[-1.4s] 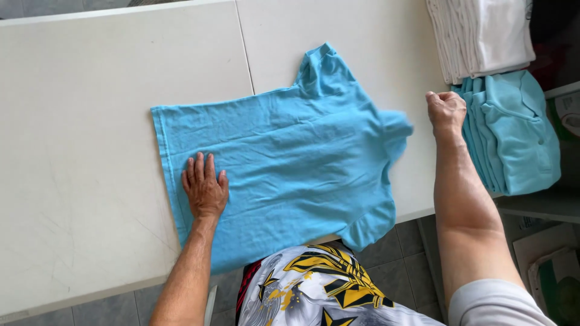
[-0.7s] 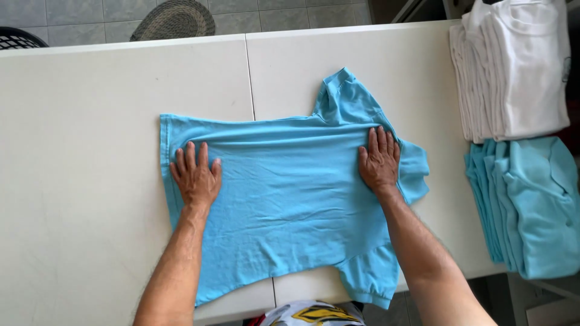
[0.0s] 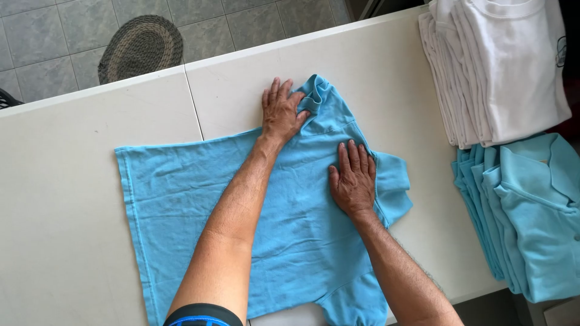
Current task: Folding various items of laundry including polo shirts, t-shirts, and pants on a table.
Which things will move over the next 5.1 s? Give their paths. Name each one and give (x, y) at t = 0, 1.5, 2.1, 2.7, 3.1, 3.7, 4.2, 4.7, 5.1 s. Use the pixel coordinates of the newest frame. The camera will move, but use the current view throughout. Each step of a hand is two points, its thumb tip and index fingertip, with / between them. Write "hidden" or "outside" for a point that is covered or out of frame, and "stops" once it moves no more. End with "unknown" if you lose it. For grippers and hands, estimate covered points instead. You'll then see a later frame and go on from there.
light blue polo shirt: (267, 217) (254, 196) (257, 209) (282, 223) (277, 258) (265, 244) (269, 240) (266, 235) (270, 234)
left hand: (306, 114)/(303, 93) (203, 322)/(190, 299) outside/(183, 316) outside (162, 312)/(164, 303) (188, 281)/(177, 270) (208, 274)/(194, 259) stops
right hand: (332, 167)/(342, 144) (375, 252)/(386, 229) (410, 254)/(412, 245) (406, 305)/(408, 291) (418, 259)/(417, 243) (384, 249)/(385, 239) (348, 260)/(348, 247) (398, 257)/(402, 248) (395, 253)/(396, 240)

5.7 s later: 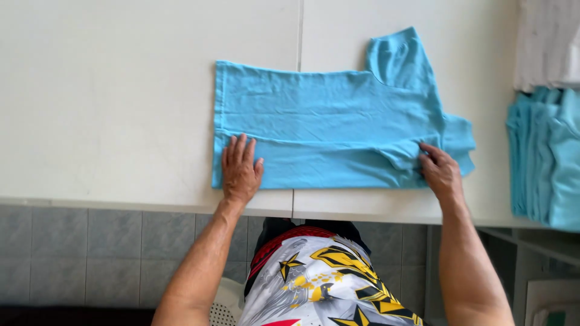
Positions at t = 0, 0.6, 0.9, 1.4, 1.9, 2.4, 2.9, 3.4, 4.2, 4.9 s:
light blue polo shirt: (331, 129) (326, 140) (323, 134) (336, 141) (328, 152) (316, 160) (314, 161) (310, 157) (310, 155) (329, 159)
left hand: (262, 158)/(252, 139) (221, 85)/(219, 70) (209, 89)/(208, 82) (220, 137)/(227, 130) (319, 154)/(322, 146) (336, 157)/(342, 142) (338, 153)/(338, 143) (347, 141)/(345, 131) (334, 121)/(335, 115) (228, 164)/(231, 147)
right hand: (422, 156)/(421, 147) (414, 90)/(432, 78) (435, 83)/(436, 78) (452, 149)/(453, 146) (428, 144)/(441, 135) (423, 166)/(421, 162) (411, 167)/(413, 162) (410, 137)/(413, 137) (422, 134)/(422, 131) (401, 164)/(401, 145)

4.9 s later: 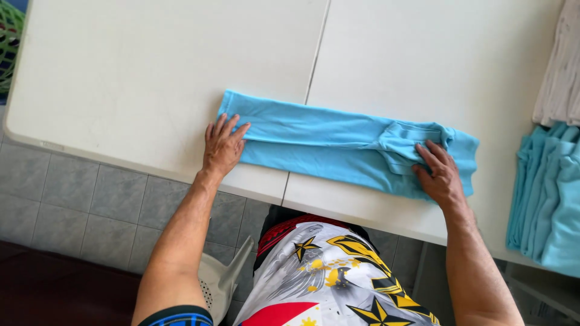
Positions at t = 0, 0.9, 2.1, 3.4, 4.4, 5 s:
light blue polo shirt: (344, 149) (336, 137) (336, 140) (387, 144) (391, 145) (376, 156)
left hand: (244, 140)/(249, 124) (261, 128)/(256, 108) (242, 123)/(231, 121) (339, 166)/(343, 150) (362, 152)/(368, 128) (336, 129)/(331, 127)
right hand: (415, 165)/(418, 145) (392, 137)/(399, 120) (433, 167)/(431, 160) (437, 150)/(434, 145) (424, 148)/(440, 130) (412, 169)/(430, 153)

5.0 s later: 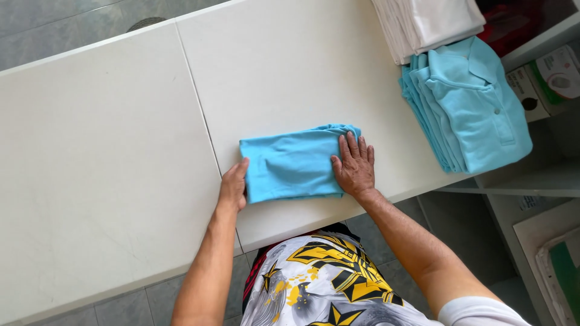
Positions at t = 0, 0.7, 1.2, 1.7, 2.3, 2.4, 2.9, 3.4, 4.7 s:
light blue polo shirt: (299, 165) (230, 86) (258, 132) (290, 162) (289, 143) (289, 138) (292, 152) (323, 138) (407, 130)
left hand: (250, 161)/(250, 160) (262, 139)/(260, 138) (270, 185)/(253, 163) (280, 216)/(267, 192) (295, 197)/(282, 170) (292, 198)/(283, 173) (278, 175)/(267, 171) (298, 127)/(301, 118) (386, 179)/(383, 179)
right hand: (334, 159)/(342, 138) (330, 159)/(340, 139) (267, 172)/(263, 153) (247, 155)/(244, 132) (305, 165)/(311, 145) (305, 163)/(316, 140) (311, 165)/(319, 155) (343, 110)/(341, 102) (406, 107)/(430, 78)

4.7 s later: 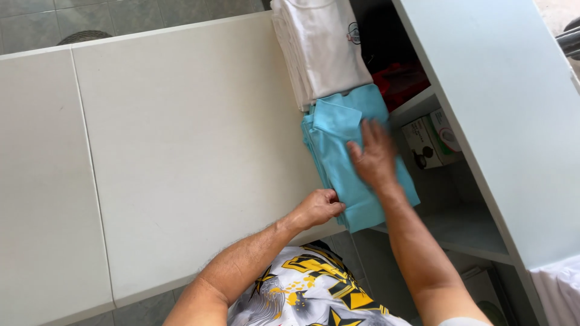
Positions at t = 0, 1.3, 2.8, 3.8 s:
light blue polo shirt: (362, 158) (417, 160) (529, 220) (529, 220)
stack of folded blue polo shirts: (340, 168) (450, 160) (512, 228) (512, 228)
stack of folded white t-shirts: (322, 47) (322, 47) (326, 48) (258, 181)
left hand: (341, 206)/(340, 206) (459, 165)/(444, 149) (318, 88)/(293, 93) (194, 177)/(207, 182)
right hand: (356, 141)/(375, 116) (520, 180)/(491, 161) (353, 79)/(363, 72) (309, 155)/(308, 165)

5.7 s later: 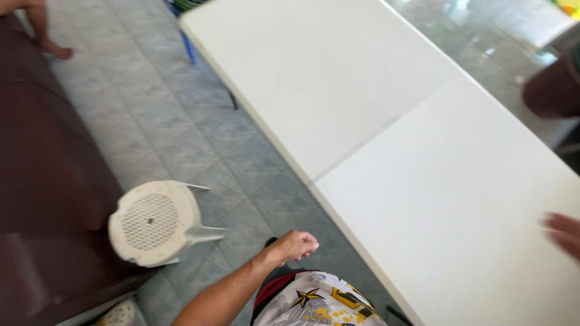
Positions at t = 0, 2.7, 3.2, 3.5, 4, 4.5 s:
bunch of dark blue jeans and pants: hidden outside (338, 59) stops
green laundry basket with clothes: (188, 4) (188, 4) (188, 4) outside outside (216, 21)
left hand: (317, 246)/(316, 247) outside outside outside outside (144, 16)/(165, 25)
right hand: (547, 235)/(543, 223) (321, 106)/(336, 115) (326, 57)/(342, 45) outside outside/(203, 1) outside

